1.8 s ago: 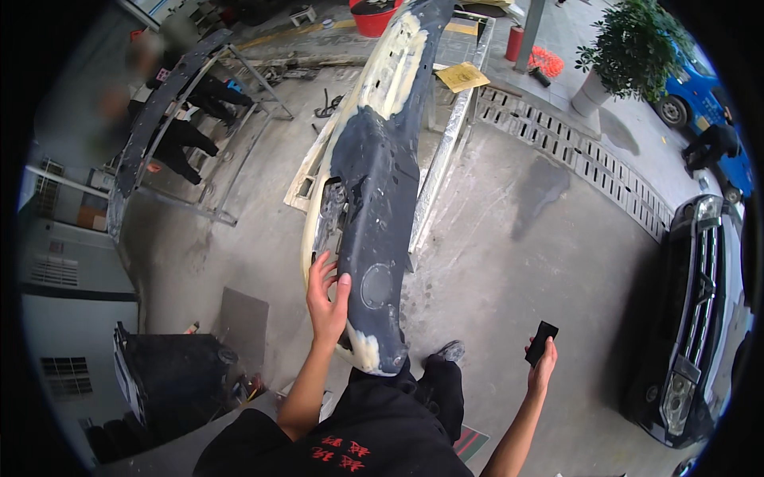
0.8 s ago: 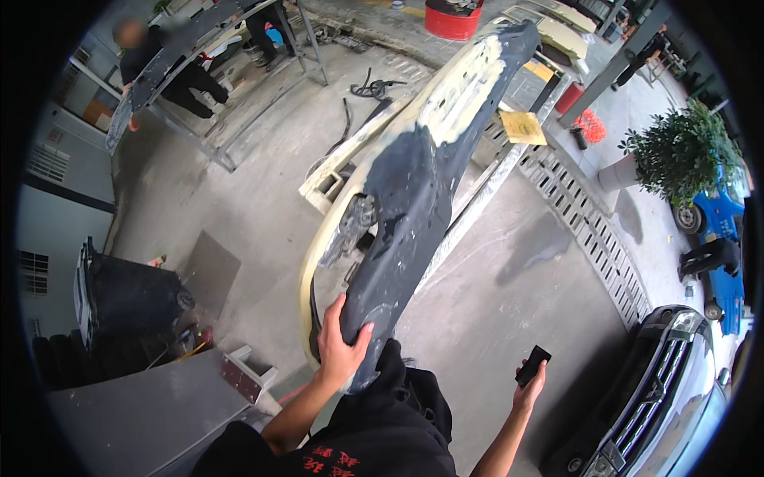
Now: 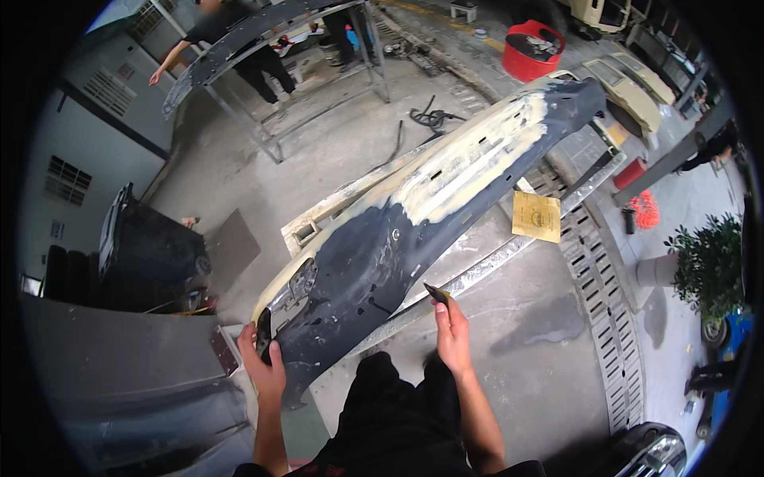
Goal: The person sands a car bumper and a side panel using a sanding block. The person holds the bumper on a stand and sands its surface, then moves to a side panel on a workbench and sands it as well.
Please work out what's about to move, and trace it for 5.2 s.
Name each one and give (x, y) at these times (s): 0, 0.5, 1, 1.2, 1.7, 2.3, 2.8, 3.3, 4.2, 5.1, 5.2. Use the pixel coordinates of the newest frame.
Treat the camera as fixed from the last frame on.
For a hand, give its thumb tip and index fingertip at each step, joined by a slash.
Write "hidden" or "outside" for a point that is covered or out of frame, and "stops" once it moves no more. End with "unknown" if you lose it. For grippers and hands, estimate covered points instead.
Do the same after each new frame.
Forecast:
black sanding block: (437, 295) (422, 278) (394, 249) (402, 251) (410, 251) (399, 261) (401, 257) (396, 259) (407, 255) (409, 243) (412, 239)
left hand: (274, 341)/(253, 325) (374, 288)/(353, 246) (371, 301)/(363, 249) stops
right hand: (440, 305)/(435, 292) (424, 287)/(418, 273) (394, 262)/(399, 244) (403, 259)/(404, 246) (411, 251)/(410, 243) (405, 269)/(402, 253) (405, 266)/(404, 251) (398, 270)/(400, 250) (415, 269)/(407, 247) (418, 253)/(410, 238) (423, 247)/(414, 233)

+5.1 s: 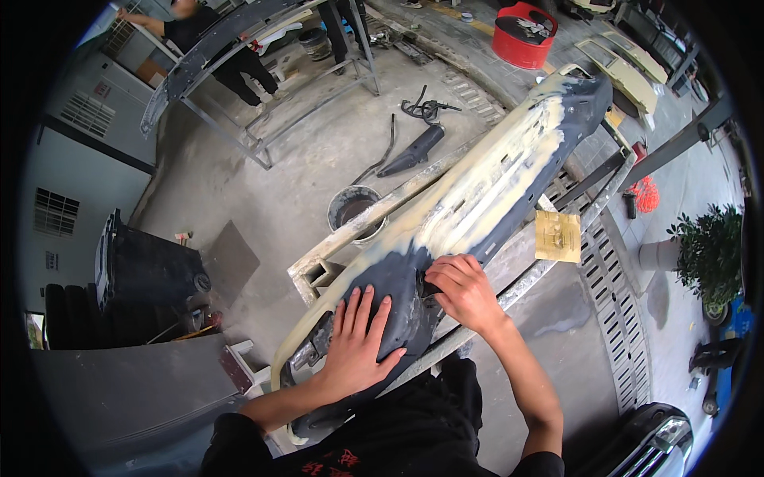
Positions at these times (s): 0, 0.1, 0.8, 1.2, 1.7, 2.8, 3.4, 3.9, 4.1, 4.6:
black sanding block: (431, 285) (435, 280) (432, 271) (440, 265) (432, 269) (437, 264) (439, 254) (439, 262) (438, 251) (447, 230)
right hand: (441, 293)/(433, 281) (446, 287)/(438, 275) (438, 277)/(432, 266) (429, 269)/(430, 256) (426, 279)/(428, 270) (423, 274)/(425, 275) (424, 264)/(427, 256) (426, 268)/(429, 258) (424, 263)/(426, 252) (435, 248)/(435, 237)

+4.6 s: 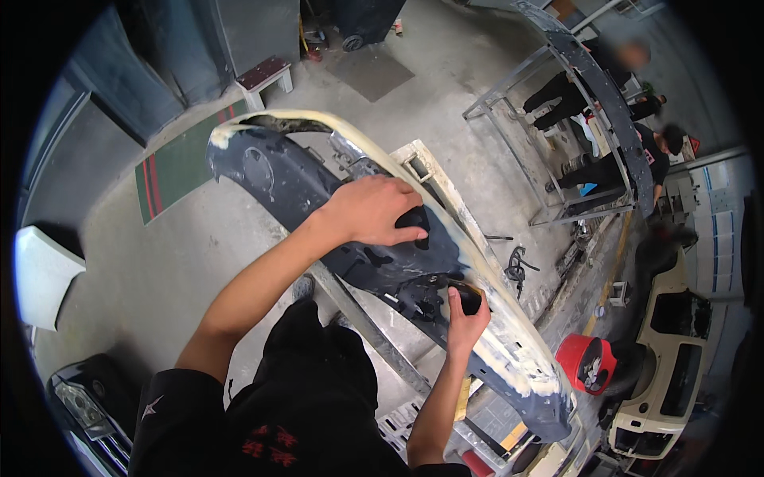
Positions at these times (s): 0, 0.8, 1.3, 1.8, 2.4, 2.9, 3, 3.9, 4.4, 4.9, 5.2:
black sanding block: (468, 298) (456, 277) (453, 273) (456, 270) (461, 271) (462, 282) (466, 281) (498, 349) (487, 320) stops
left hand: (418, 230)/(410, 200) (403, 177)/(381, 182) (404, 175)/(384, 183) (405, 175)/(383, 185) (407, 174)/(385, 186) (403, 174)/(387, 183) (398, 175)/(383, 183) (383, 173)/(371, 169) (387, 196)/(381, 193) (386, 206)/(378, 201) (385, 210)/(378, 202)
right hand: (451, 288)/(459, 287) (446, 266)/(453, 265) (443, 263)/(446, 261) (447, 263)/(448, 259) (448, 263)/(452, 261) (453, 276)/(457, 272) (451, 275)/(457, 272) (503, 353)/(499, 344) (473, 315)/(482, 307) stops

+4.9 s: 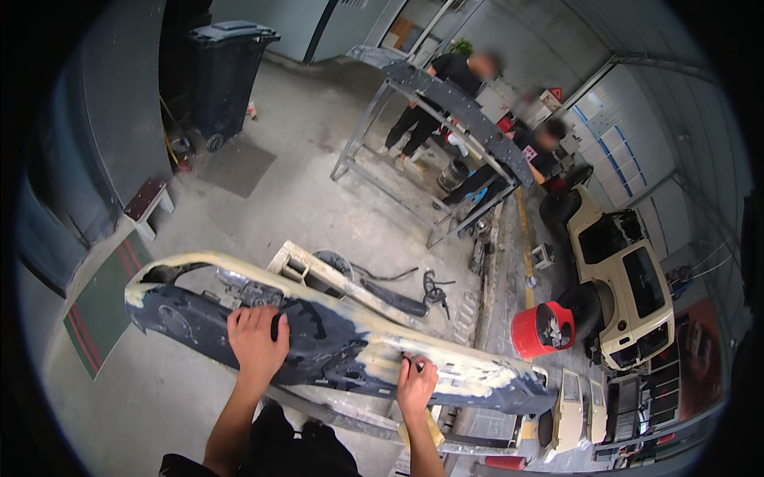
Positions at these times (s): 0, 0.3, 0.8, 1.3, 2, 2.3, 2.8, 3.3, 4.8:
black sanding block: (414, 363) (413, 364) (410, 361) (404, 364) (411, 362) (430, 377) (394, 378) stops
right hand: (404, 364)/(407, 356) (401, 365)/(405, 357) (403, 362)/(402, 362) (398, 362)/(401, 358) (403, 364)/(409, 356) (418, 377)/(427, 372) (406, 364)/(399, 361) stops

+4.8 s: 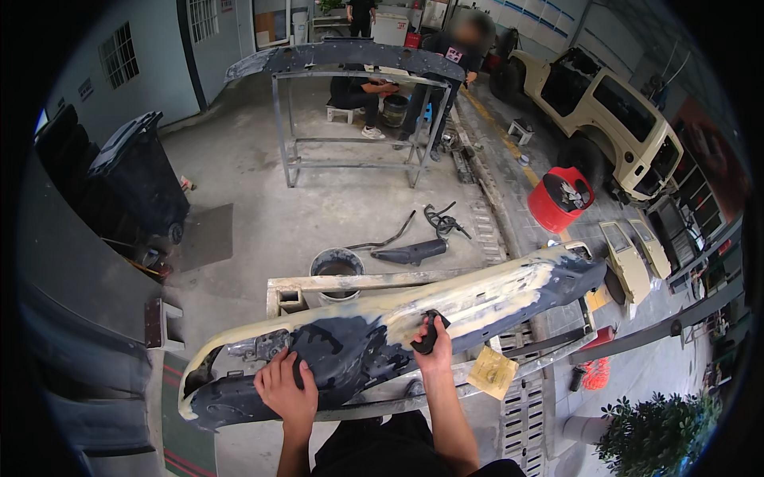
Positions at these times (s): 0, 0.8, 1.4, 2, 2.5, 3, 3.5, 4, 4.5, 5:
black sanding block: (430, 332) (483, 313) (476, 305) (473, 306) (478, 305) (478, 306) (474, 309) (480, 309) (480, 308) (475, 312)
left hand: (300, 365)/(292, 356) (314, 357)/(305, 343) (407, 299)/(398, 286) (411, 293)/(399, 290) (410, 293)/(401, 292) (410, 294)/(400, 290) (417, 295)/(404, 290) (427, 301)/(411, 287) stops
right hand: (437, 316)/(427, 317) (477, 314)/(482, 302) (470, 315)/(471, 298) (468, 316)/(470, 299) (471, 314)/(471, 300) (470, 314)/(472, 299) (475, 306)/(472, 316) (476, 310)/(482, 300) (474, 301)/(475, 299) (481, 294)/(478, 299)

